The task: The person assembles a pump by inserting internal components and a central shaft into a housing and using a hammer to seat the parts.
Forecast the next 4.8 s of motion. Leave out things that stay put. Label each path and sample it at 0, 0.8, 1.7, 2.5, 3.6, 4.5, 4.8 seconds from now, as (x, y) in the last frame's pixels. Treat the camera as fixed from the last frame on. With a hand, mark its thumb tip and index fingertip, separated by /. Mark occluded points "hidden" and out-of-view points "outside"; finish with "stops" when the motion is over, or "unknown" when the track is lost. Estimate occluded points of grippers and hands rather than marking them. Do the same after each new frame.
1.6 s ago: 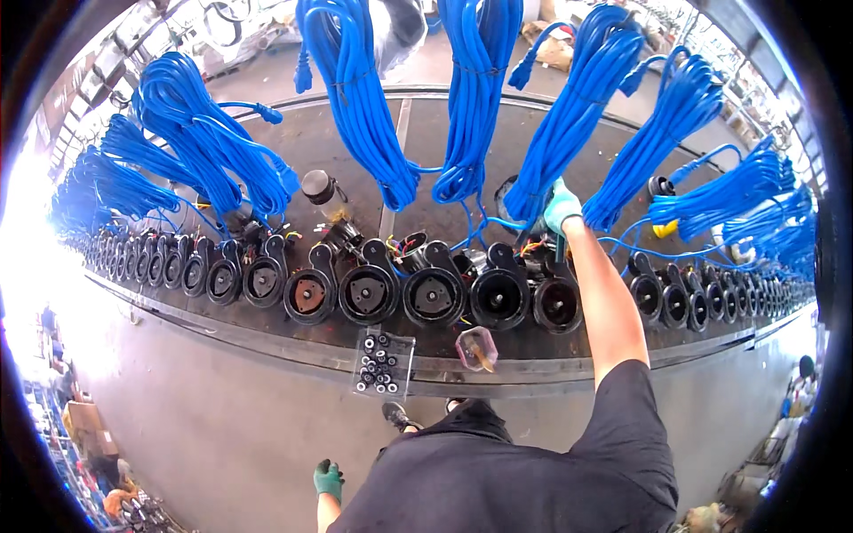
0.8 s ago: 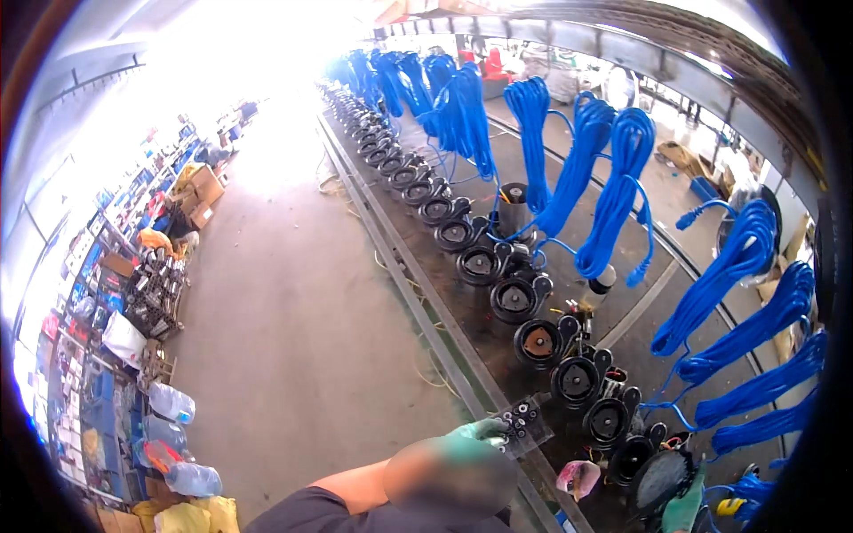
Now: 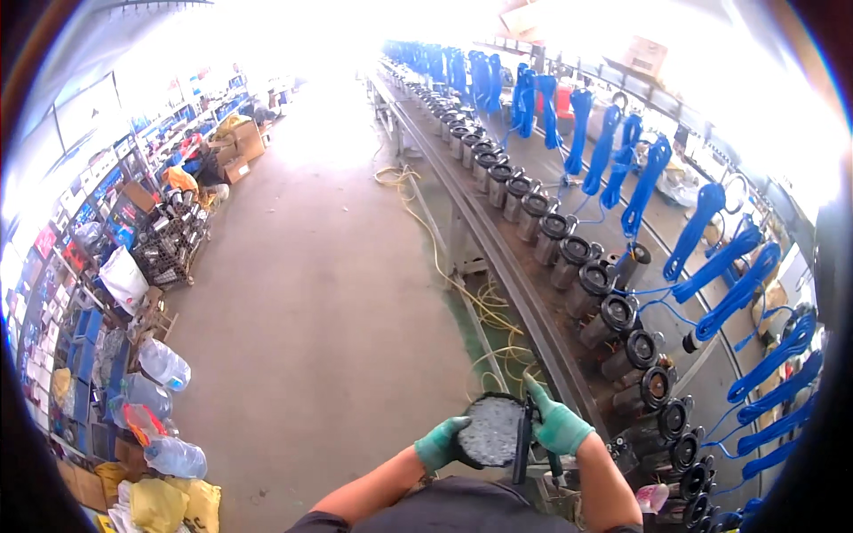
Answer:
black bowl of clear plastic caps: (492, 430) (320, 292) (305, 182) (308, 145) (305, 113) (300, 98) (302, 95)
black crimping pliers: (534, 429) (475, 272) (423, 176) (382, 134) (375, 116) (355, 133) (347, 98)
left hand: (470, 416)/(492, 420) (291, 289)/(310, 285) (287, 176)/(301, 182) (301, 140)/(304, 149) (296, 110)/(303, 114) (294, 95)/(297, 99) (296, 93)/(301, 97)
right hand: (538, 425)/(531, 372) (479, 267)/(474, 264) (429, 173)/(424, 172) (381, 131)/(380, 133) (371, 115)/(375, 118) (352, 132)/(354, 135) (344, 98)/(346, 100)

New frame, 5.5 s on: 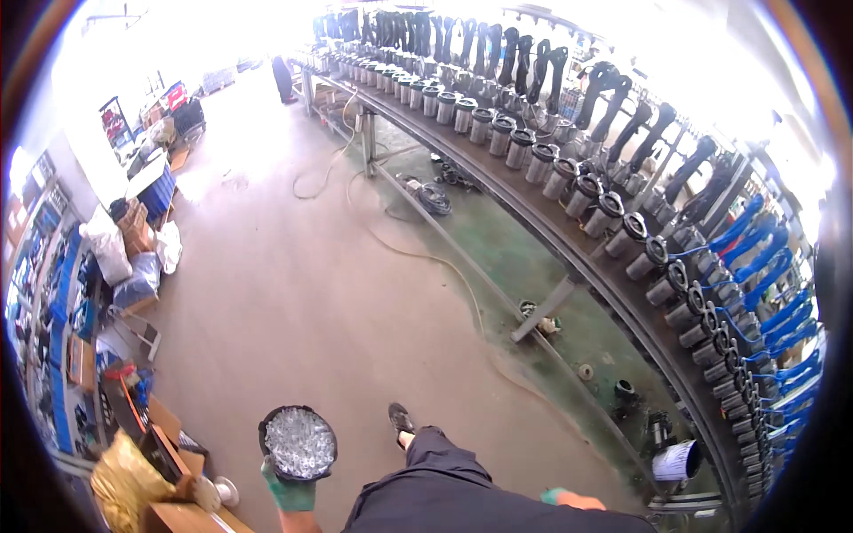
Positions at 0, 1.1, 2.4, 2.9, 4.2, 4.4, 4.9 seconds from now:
black bowl of clear plastic caps: (297, 444) (216, 190) (211, 118) (228, 98) (265, 60) (274, 50) (299, 42)
black crimping pliers: hidden (297, 147) (248, 105) (243, 95) (276, 68) (285, 56) (308, 48)
left hand: (267, 459)/(280, 429) (196, 192)/(213, 196) (200, 120)/(206, 126) (219, 106)/(227, 111) (247, 81)/(253, 86) (252, 80)/(257, 86) (254, 83)/(257, 88)
right hand: (538, 499)/(543, 498) (302, 156)/(305, 150) (248, 107)/(247, 111) (239, 96)/(240, 100) (276, 70)/(279, 72) (288, 59)/(291, 59) (313, 47)/(315, 49)

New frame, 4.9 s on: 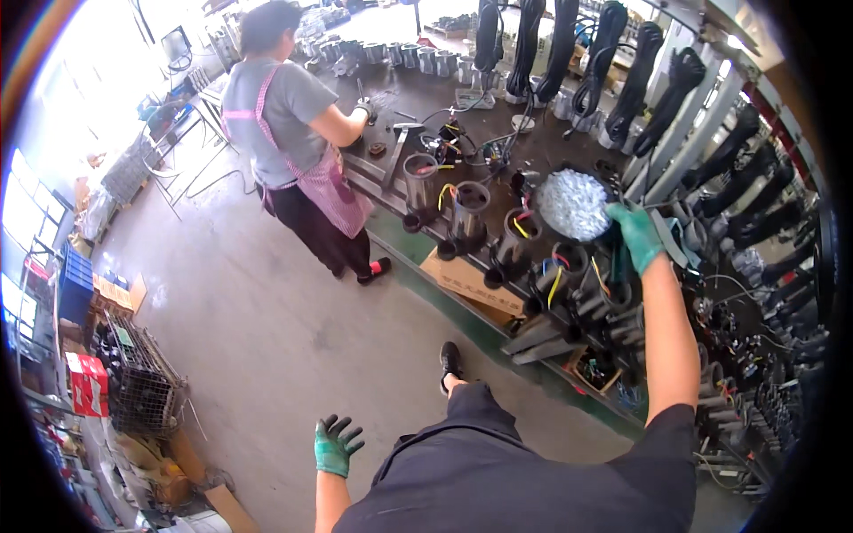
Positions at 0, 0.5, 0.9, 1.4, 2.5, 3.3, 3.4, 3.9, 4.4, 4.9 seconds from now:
black bowl of clear plastic caps: (576, 204) (494, 200) (490, 194) stops
black crimping pliers: (621, 240) (524, 209) (526, 212) (491, 194) (490, 186) (490, 186) (490, 186) (490, 186) (490, 186) hidden
left hand: (318, 418)/(336, 415) (296, 396)/(311, 402) (304, 341)/(316, 352) (348, 275)/(348, 277) (411, 195)/(425, 190) (408, 176)/(422, 177) (400, 176)/(415, 180) (391, 187)/(405, 189) (364, 202)/(373, 199) (333, 194)/(345, 194)
right hand: (607, 205)/(601, 202) (514, 209)/(519, 213) (518, 211)/(527, 208) (490, 210)/(497, 190) (517, 237)/(519, 233) (504, 231)/(512, 226) (497, 237)/(506, 233) (480, 186)/(486, 173) (420, 170)/(423, 158) (382, 135)/(390, 124)

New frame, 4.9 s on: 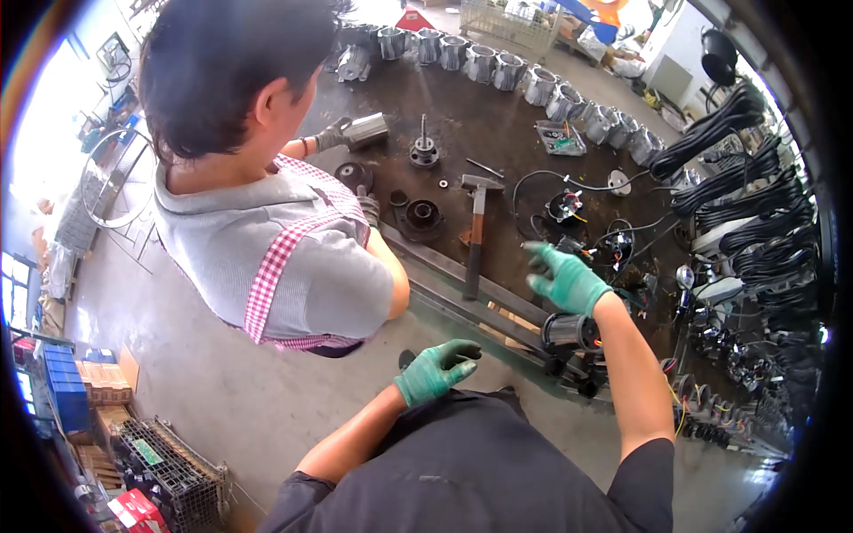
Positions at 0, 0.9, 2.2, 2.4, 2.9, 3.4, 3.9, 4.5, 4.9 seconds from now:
round black pump housing: (352, 179) (352, 179) (364, 205) (363, 204) (357, 201) (335, 182) (326, 183) (323, 184) (325, 176)
left hand: (472, 365)/(476, 348) (393, 300)/(394, 289) (358, 230)/(341, 215) (359, 230)/(343, 217) (354, 224)/(344, 209) (325, 201)/(320, 184) (317, 205)/(312, 188) (323, 206)/(306, 199) (327, 180)/(318, 162)
right hand: (538, 270)/(534, 240) (477, 272)/(486, 253) (484, 287)/(508, 269) (483, 287)/(507, 269) (473, 284)/(496, 268) (477, 286)/(501, 275) (469, 270)/(495, 271) (493, 183)/(493, 185) (497, 180)/(502, 174)

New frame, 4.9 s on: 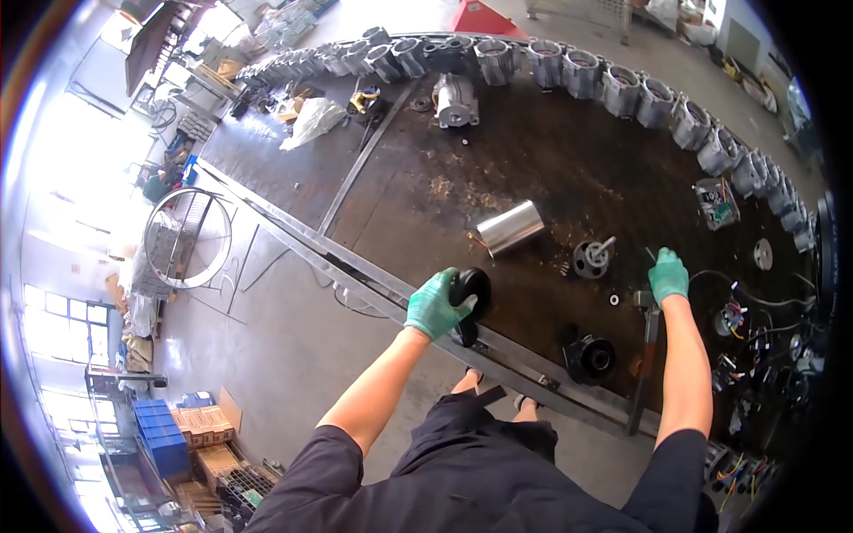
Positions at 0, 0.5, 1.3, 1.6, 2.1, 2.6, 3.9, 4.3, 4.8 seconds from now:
round black pump housing: (469, 296) (467, 295) (455, 292) (448, 291) (458, 289) (456, 293) (475, 299) stops
long thin metal rod: (656, 260) (675, 294) (656, 249) (648, 232) stops
short metal pin: hidden hidden hidden hidden hidden (402, 210) (495, 307) (487, 300) (482, 304)
left hand: (472, 300)/(454, 272) (478, 298)/(475, 263) (468, 287)/(469, 253) (397, 194)/(399, 181) (371, 145)/(367, 138) (399, 230)/(401, 218) (458, 279)/(469, 267) (459, 280)/(468, 267) (454, 282)/(471, 274)
right hand: (659, 266)/(663, 256) (680, 301)/(676, 294) (518, 324)/(517, 295) (455, 326)/(456, 291) (469, 330)/(477, 299) (464, 322)/(470, 286) (486, 298)/(484, 295) (479, 295)/(477, 296) (470, 300)/(471, 295)

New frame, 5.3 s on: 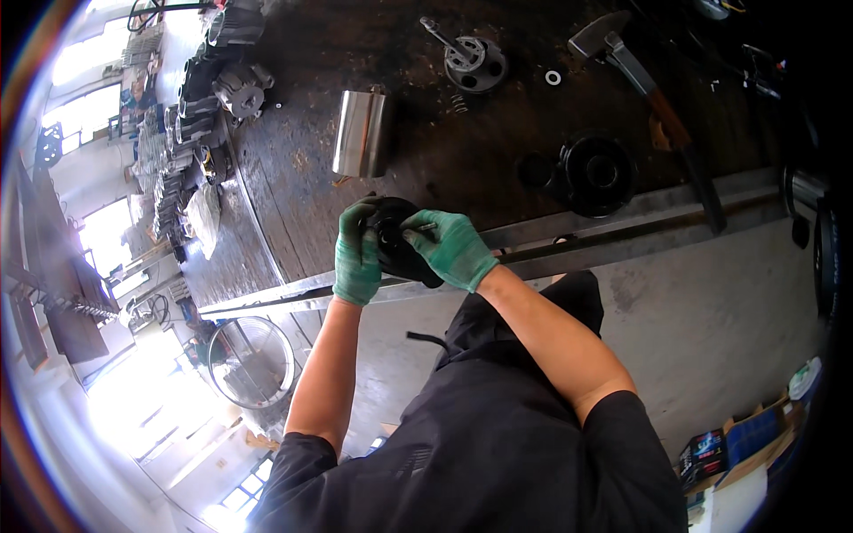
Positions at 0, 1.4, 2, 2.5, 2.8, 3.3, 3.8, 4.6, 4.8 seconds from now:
hammer with brown and black handle: (660, 109) (660, 109) (660, 109) (660, 109) (660, 109) (660, 109) (658, 107) (521, 304) (516, 298)
round black pump housing: (396, 237) (406, 235) (404, 240) (403, 231) (408, 235) (409, 227) (411, 226) (415, 225) (419, 220)
short metal pin: (421, 229) (419, 230) (417, 236) (420, 233) (425, 233) (425, 230) (434, 219) (443, 205) (451, 200)
left hand: (374, 227)/(373, 206) (406, 233)/(415, 216) (415, 236)/(414, 200) (412, 237)/(414, 214) (419, 236)/(426, 217) (417, 234)/(426, 221) (416, 226)/(427, 216) (425, 213)/(430, 208) (424, 210)/(430, 204)
right hand: (411, 235)/(407, 227) (408, 235)/(409, 223) (423, 239)/(422, 230) (429, 239)/(428, 229) (430, 235)/(432, 227) (430, 231)/(438, 222) (640, 95)/(647, 73) (502, 279)/(524, 262) (497, 274)/(518, 256)

